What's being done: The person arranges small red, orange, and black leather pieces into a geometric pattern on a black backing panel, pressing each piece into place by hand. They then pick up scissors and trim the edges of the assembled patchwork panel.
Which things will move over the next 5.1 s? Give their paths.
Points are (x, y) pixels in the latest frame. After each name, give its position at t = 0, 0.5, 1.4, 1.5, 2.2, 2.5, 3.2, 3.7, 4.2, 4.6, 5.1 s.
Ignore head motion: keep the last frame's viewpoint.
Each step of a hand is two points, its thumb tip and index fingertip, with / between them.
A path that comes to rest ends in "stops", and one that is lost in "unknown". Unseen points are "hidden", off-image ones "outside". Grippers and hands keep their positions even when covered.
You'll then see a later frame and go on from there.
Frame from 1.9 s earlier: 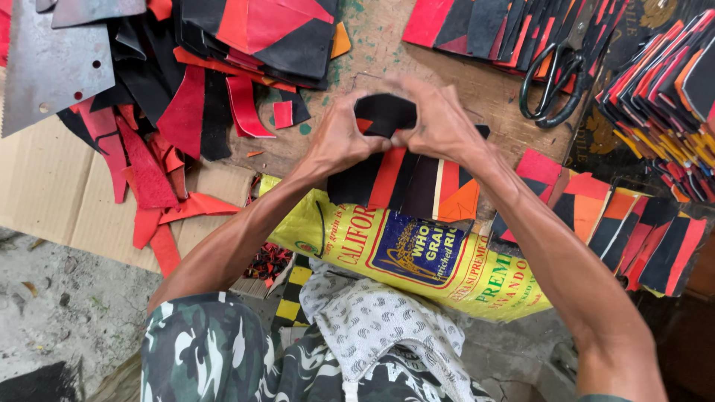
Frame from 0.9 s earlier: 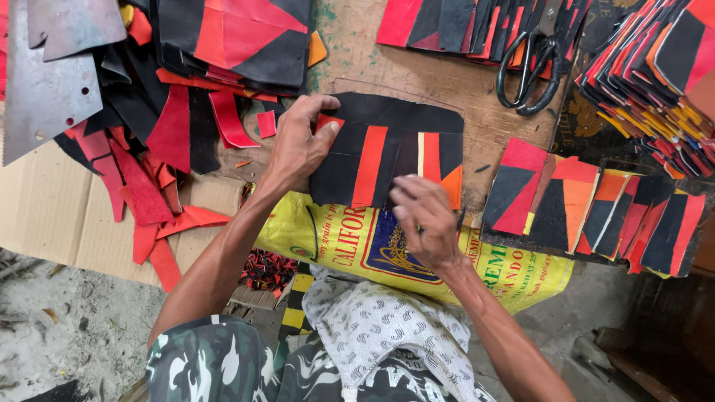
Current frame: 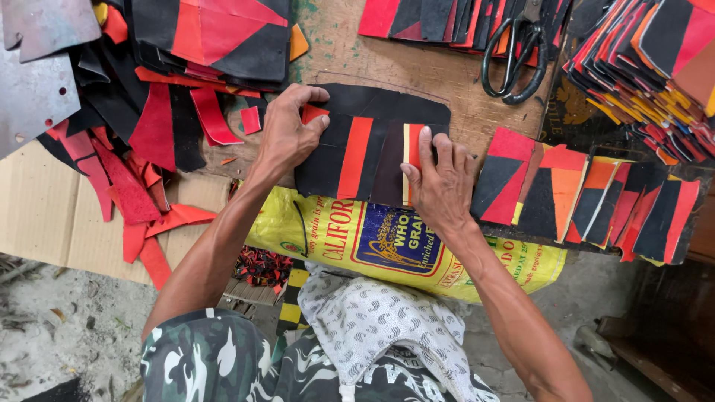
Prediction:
black leather panel with red stripes: (373, 145) (372, 145) (372, 142) (372, 142) (376, 147) outside outside stops
red, orange and black patchwork panel: (397, 18) (397, 18) (397, 18) (397, 18) (397, 18) (397, 18) (397, 18) (397, 18) outside outside (365, 158)
long black leather strip: (436, 19) (436, 19) (436, 19) (436, 19) (436, 19) (436, 19) (436, 19) (436, 19) outside outside (401, 149)
left hand: (324, 119)/(323, 96) (324, 118)/(323, 95) (328, 125)/(328, 104) (328, 123)/(328, 104) (326, 112)/(334, 104) (210, 15)/outside (256, 48)/(259, 79) (437, 49)/outside outside outside (381, 215)/(403, 188)
right hand: (406, 169)/(427, 137) (418, 187)/(429, 166) (426, 163)/(431, 158) (426, 159)/(430, 158) (448, 152)/(451, 165) (441, 173)/(445, 178) (460, 147)/(464, 144) (480, 1)/outside (463, 4)/outside (451, 8)/outside outside

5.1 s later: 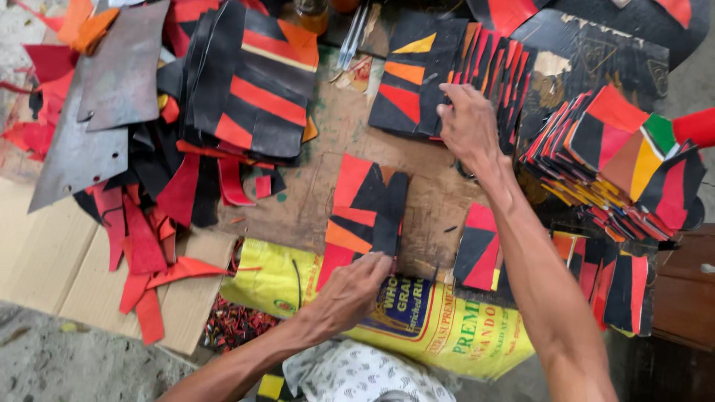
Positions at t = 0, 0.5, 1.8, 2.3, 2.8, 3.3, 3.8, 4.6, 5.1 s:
red, orange and black patchwork panel: (360, 223) (365, 219) (331, 208) (333, 209) (340, 215) (342, 215) (348, 219) stops
long black leather strip: (390, 217) (392, 219) (394, 230) stops
left hand: (372, 277)/(392, 252) (334, 283)/(352, 258) (343, 310)/(345, 287) (352, 278)/(345, 259) (354, 280)/(350, 263) (354, 284)/(351, 265) (357, 286)/(354, 267) (361, 290)/(356, 267) (363, 290)/(355, 266)
right hand: (441, 104)/(443, 82) (371, 274)/(387, 234) (387, 287)/(395, 268) (388, 284)/(393, 263) (388, 286)/(390, 264) (391, 284)/(389, 266) (383, 290)/(388, 266) (379, 293)/(388, 266) (377, 294)/(389, 268)

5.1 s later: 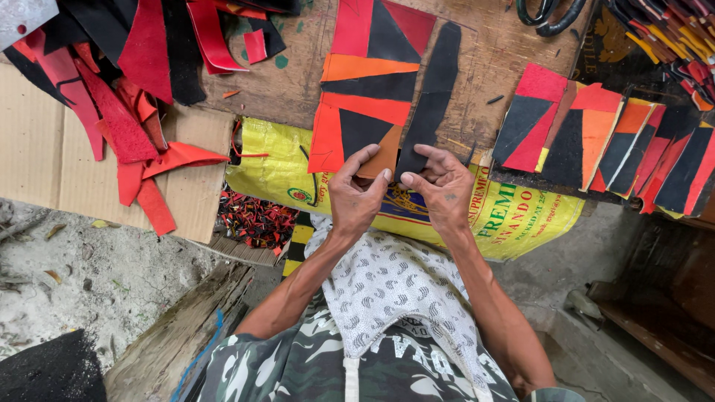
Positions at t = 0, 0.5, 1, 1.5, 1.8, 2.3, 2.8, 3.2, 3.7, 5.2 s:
long black leather strip: (431, 100) (431, 103) (433, 104) (432, 118) (436, 121) (430, 115) stops
right hand: (403, 176)/(416, 147) (406, 174)/(413, 153) (405, 174)/(413, 155) (409, 177)/(418, 154) (409, 177)/(420, 153) (403, 175)/(414, 151) (403, 177)/(415, 153) (401, 175)/(413, 153) (408, 158)/(420, 134) (405, 153)/(419, 130)

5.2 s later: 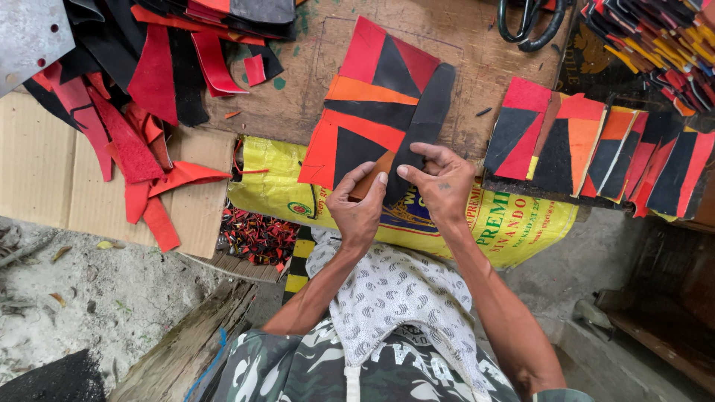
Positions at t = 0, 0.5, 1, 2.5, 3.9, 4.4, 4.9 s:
red, orange and black patchwork panel: (370, 111) (365, 83) stops
long black leather strip: (423, 131) (422, 93) stops
left hand: (384, 172)/(374, 159) (399, 137)/(395, 115) (398, 128)/(398, 97) (395, 130)/(399, 74) (398, 126)/(401, 68) stops
right hand: (401, 166)/(414, 145) (415, 134)/(422, 103) (414, 128)/(423, 103) (422, 115)/(436, 89) (417, 115)/(436, 88) (422, 107)/(431, 87) (421, 106)/(431, 86)

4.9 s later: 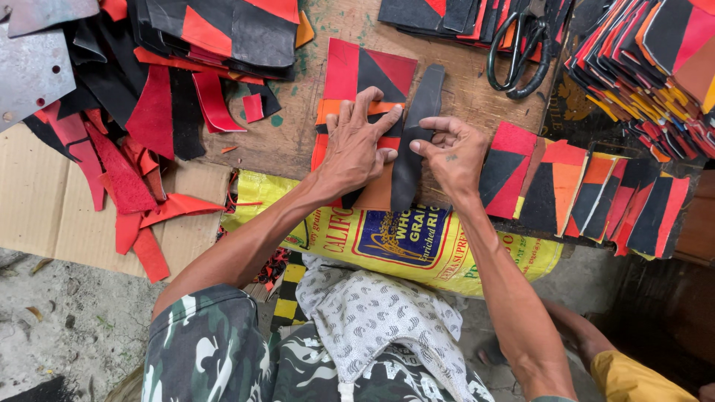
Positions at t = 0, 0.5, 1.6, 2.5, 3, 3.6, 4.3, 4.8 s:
red, orange and black patchwork panel: (363, 121) (364, 122) (361, 126) (352, 145) (349, 149) (346, 157) stops
long black leather strip: (417, 136) (415, 136) (417, 133) (408, 149) (404, 154) (399, 160) stops
left hand: (391, 158)/(397, 110) (391, 149)/(398, 110) (391, 108)/(398, 72) (383, 133)/(396, 121) (383, 134)/(388, 116) (377, 139)/(383, 115) (377, 139)/(383, 114) (379, 136)/(387, 111)
right hand: (414, 144)/(424, 125) (415, 144)/(424, 121) (418, 138)/(428, 120) (406, 147)/(414, 119) (404, 149)/(413, 119) (396, 154)/(406, 125) stops

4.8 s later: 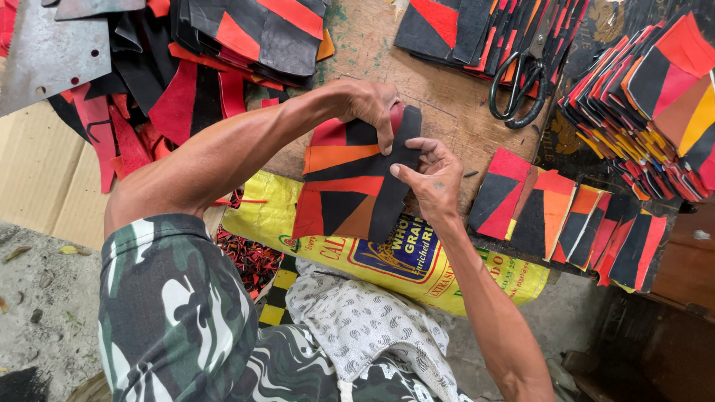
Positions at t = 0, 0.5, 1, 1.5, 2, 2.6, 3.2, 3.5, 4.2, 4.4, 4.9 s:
long black leather strip: (395, 176) (401, 180) (399, 181) (398, 182) (402, 185) (403, 185) (403, 186) (403, 186) (397, 189) stops
left hand: (384, 152)/(392, 130) (382, 157)/(398, 136) (381, 156)/(397, 138) (385, 156)/(402, 140) (389, 154)/(411, 128) (392, 152)/(409, 133) (394, 152)/(403, 133) (394, 151)/(404, 131) (394, 153)/(405, 133) (397, 145)/(411, 128) (392, 148)/(408, 127)
right hand: (393, 167)/(408, 144) (399, 165)/(407, 137) (400, 165)/(410, 142) (401, 165)/(411, 142) (406, 158)/(416, 134) (407, 156)/(419, 135) (406, 157)/(419, 135) (406, 156)/(420, 134) (408, 149)/(419, 128) stops

